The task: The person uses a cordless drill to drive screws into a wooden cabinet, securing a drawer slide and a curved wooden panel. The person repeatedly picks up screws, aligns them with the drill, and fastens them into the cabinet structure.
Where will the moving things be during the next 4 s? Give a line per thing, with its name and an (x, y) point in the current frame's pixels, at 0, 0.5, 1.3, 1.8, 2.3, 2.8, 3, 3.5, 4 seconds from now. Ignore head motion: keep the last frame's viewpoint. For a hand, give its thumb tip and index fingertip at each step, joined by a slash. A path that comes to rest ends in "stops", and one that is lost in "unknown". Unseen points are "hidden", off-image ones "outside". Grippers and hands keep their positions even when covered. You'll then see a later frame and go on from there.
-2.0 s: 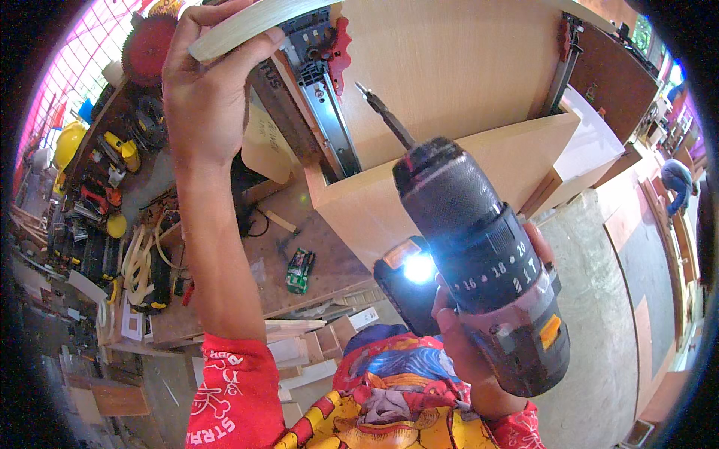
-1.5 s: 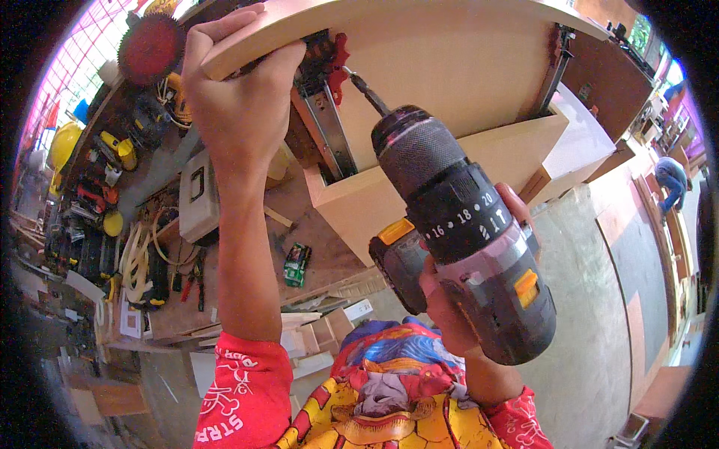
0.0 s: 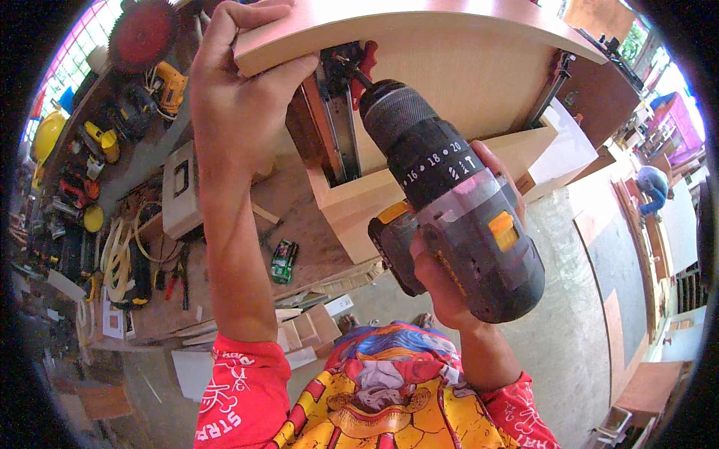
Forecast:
black and grey cordless drill: (458, 207) (458, 212) (469, 203) (462, 202) (460, 202) (452, 205) (455, 204) (435, 200) (443, 205)
left hand: (296, 53)/(286, 18) (297, 54)/(299, 6) (314, 59)/(304, 11) (314, 61)/(304, 10) (312, 63)/(299, 10) (311, 63)/(298, 11) (314, 64)/(303, 10) (311, 62)/(299, 12) (304, 65)/(304, 13)
right hand: (408, 243)/(476, 148) (404, 240)/(476, 145) (423, 226)/(470, 115) (403, 257)/(469, 118) (413, 257)/(469, 115) (410, 234)/(456, 112) (410, 240)/(460, 110) (402, 226)/(450, 109) (405, 249)/(450, 120)

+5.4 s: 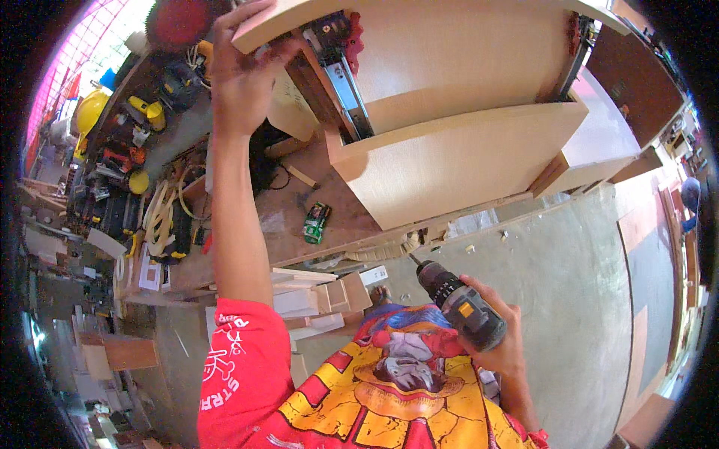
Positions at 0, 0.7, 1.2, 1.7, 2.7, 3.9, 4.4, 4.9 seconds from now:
black and grey cordless drill: (461, 308) (424, 310) (438, 313) (449, 302) (468, 311) (630, 304) (639, 176) (642, 135)
left hand: (298, 41)/(270, 3) (284, 12)/outside (284, 32)/outside (255, 90)/(241, 62) (311, 253)/(313, 252) (592, 182)/(594, 165) (609, 114)/(596, 106) (605, 78)/(605, 83)
right hand: (453, 335)/(465, 280) (411, 338)/(428, 289) (424, 342)/(439, 292) (435, 327)/(446, 282) (461, 336)/(476, 289) (612, 307)/(632, 285) (631, 196)/(643, 155) (630, 151)/(642, 106)

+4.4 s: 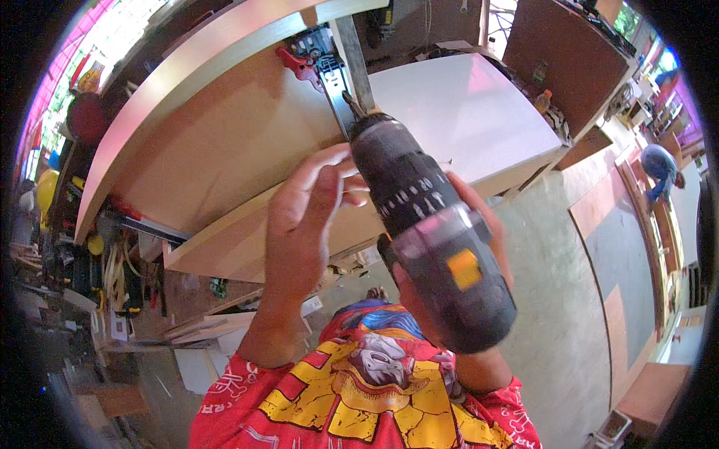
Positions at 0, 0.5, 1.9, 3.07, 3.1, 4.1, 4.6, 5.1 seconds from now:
black and grey cordless drill: (433, 230) (402, 173) (391, 182) (426, 230) (434, 233) (550, 256) (489, 268) (433, 172)
left hand: (327, 169)/(345, 149) (310, 118)/(347, 110) (286, 113)/(337, 93) (295, 74)/(312, 48) (295, 73)/(311, 48) (437, 170)/(438, 167) (435, 168)/(435, 169) (386, 224)/(383, 222)
right hand: (399, 270)/(456, 188) (367, 213)/(406, 118) (356, 219)/(402, 113) (399, 274)/(441, 164) (404, 277)/(449, 168) (524, 268)/(555, 235) (456, 282)/(505, 215) (394, 206)/(434, 115)

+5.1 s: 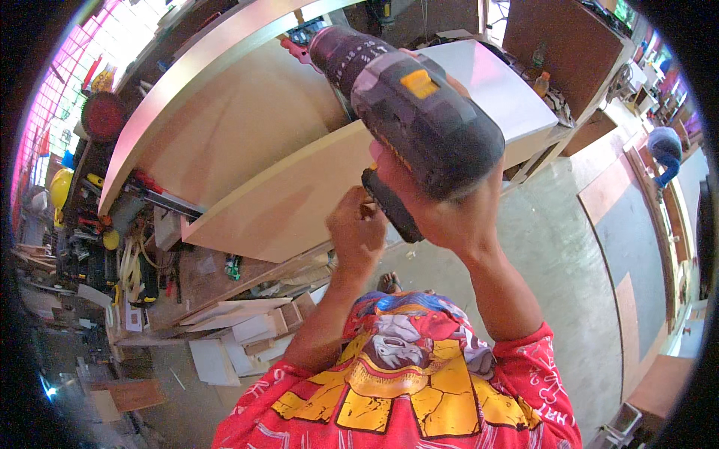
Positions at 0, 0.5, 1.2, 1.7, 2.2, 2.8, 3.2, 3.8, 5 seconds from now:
black and grey cordless drill: (413, 121) (393, 84) (386, 78) (409, 77) (397, 80) (590, 227) (547, 223) (449, 98) (489, 119)
left hand: (384, 198)/(382, 197) (287, 72)/(315, 59) (294, 43)/(306, 21) (294, 33)/(311, 13) (308, 12)/(323, 1) (439, 168)/(437, 166) (447, 143)/(446, 135) (459, 151)/(454, 133) (282, 45)/(312, 4)
right hand: (377, 160)/(407, 64) (359, 126)/(382, 49) (349, 119)/(362, 81) (370, 122)/(379, 87) (361, 121)/(371, 85) (560, 237)/(578, 209) (522, 247)/(551, 195) (403, 134)/(411, 96) (441, 134)/(452, 83)

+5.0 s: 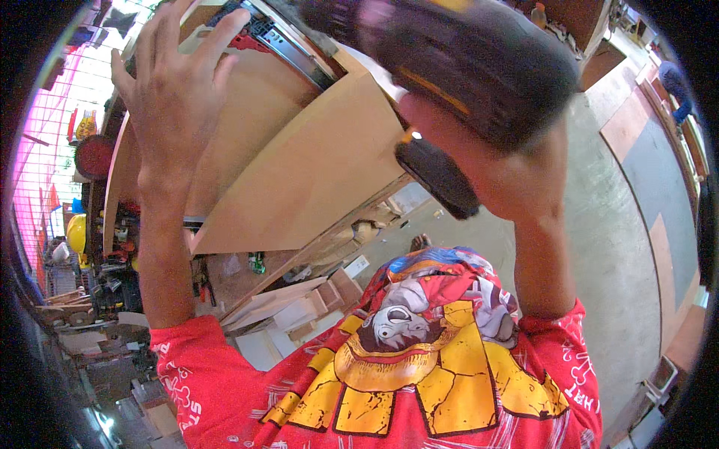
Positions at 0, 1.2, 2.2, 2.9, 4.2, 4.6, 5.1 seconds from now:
black and grey cordless drill: (455, 70) (413, 193) (449, 137) (331, 34) outside outside (213, 8)
left hand: (217, 53)/(227, 3) (238, 8)/outside (187, 31)/(149, 13) (173, 26)/(147, 12) (158, 11)/(122, 46) (152, 47)/(117, 55) (161, 48)/(136, 53)
right hand: (398, 102)/(393, 37) (412, 223)/(409, 168) (457, 167)/(439, 114) (329, 86)/(317, 12) (198, 57)/(205, 18) (212, 51)/(208, 28) (213, 58)/(207, 33)

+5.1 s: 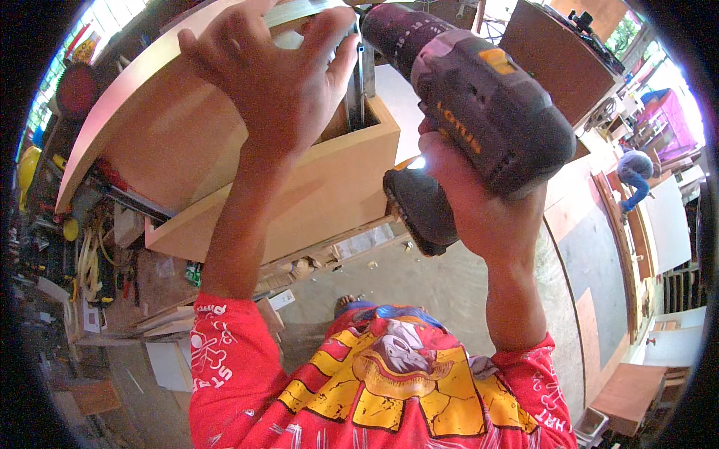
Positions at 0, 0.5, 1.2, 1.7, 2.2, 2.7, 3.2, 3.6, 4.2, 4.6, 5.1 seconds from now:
black and grey cordless drill: (472, 103) (461, 95) (463, 194) (441, 274) (437, 289) (448, 285) (446, 290) (445, 291) (445, 284) (443, 296) (454, 298)
small metal screw: hidden hidden hidden hidden hidden hidden hidden hidden hidden (349, 228) (362, 252)
left hand: (322, 29)/(311, 11) (312, 21)/(314, 22) (300, 22)/(294, 20) (258, 40)/(257, 38) (226, 57)/(219, 53) (262, 94)/(240, 103) (297, 80)/(245, 77) (302, 81)/(246, 79) (302, 187)/(307, 177) (333, 223)/(344, 225) (345, 251)/(357, 249)
right hand: (430, 145)/(437, 108) (415, 140)/(426, 88) (440, 236)/(460, 156) (437, 299)/(443, 251) (435, 312)/(438, 269) (442, 305)/(449, 269) (440, 312)/(446, 277) (441, 311)/(446, 278) (435, 310)/(441, 261) (430, 321)/(442, 261) (439, 326)/(468, 289)

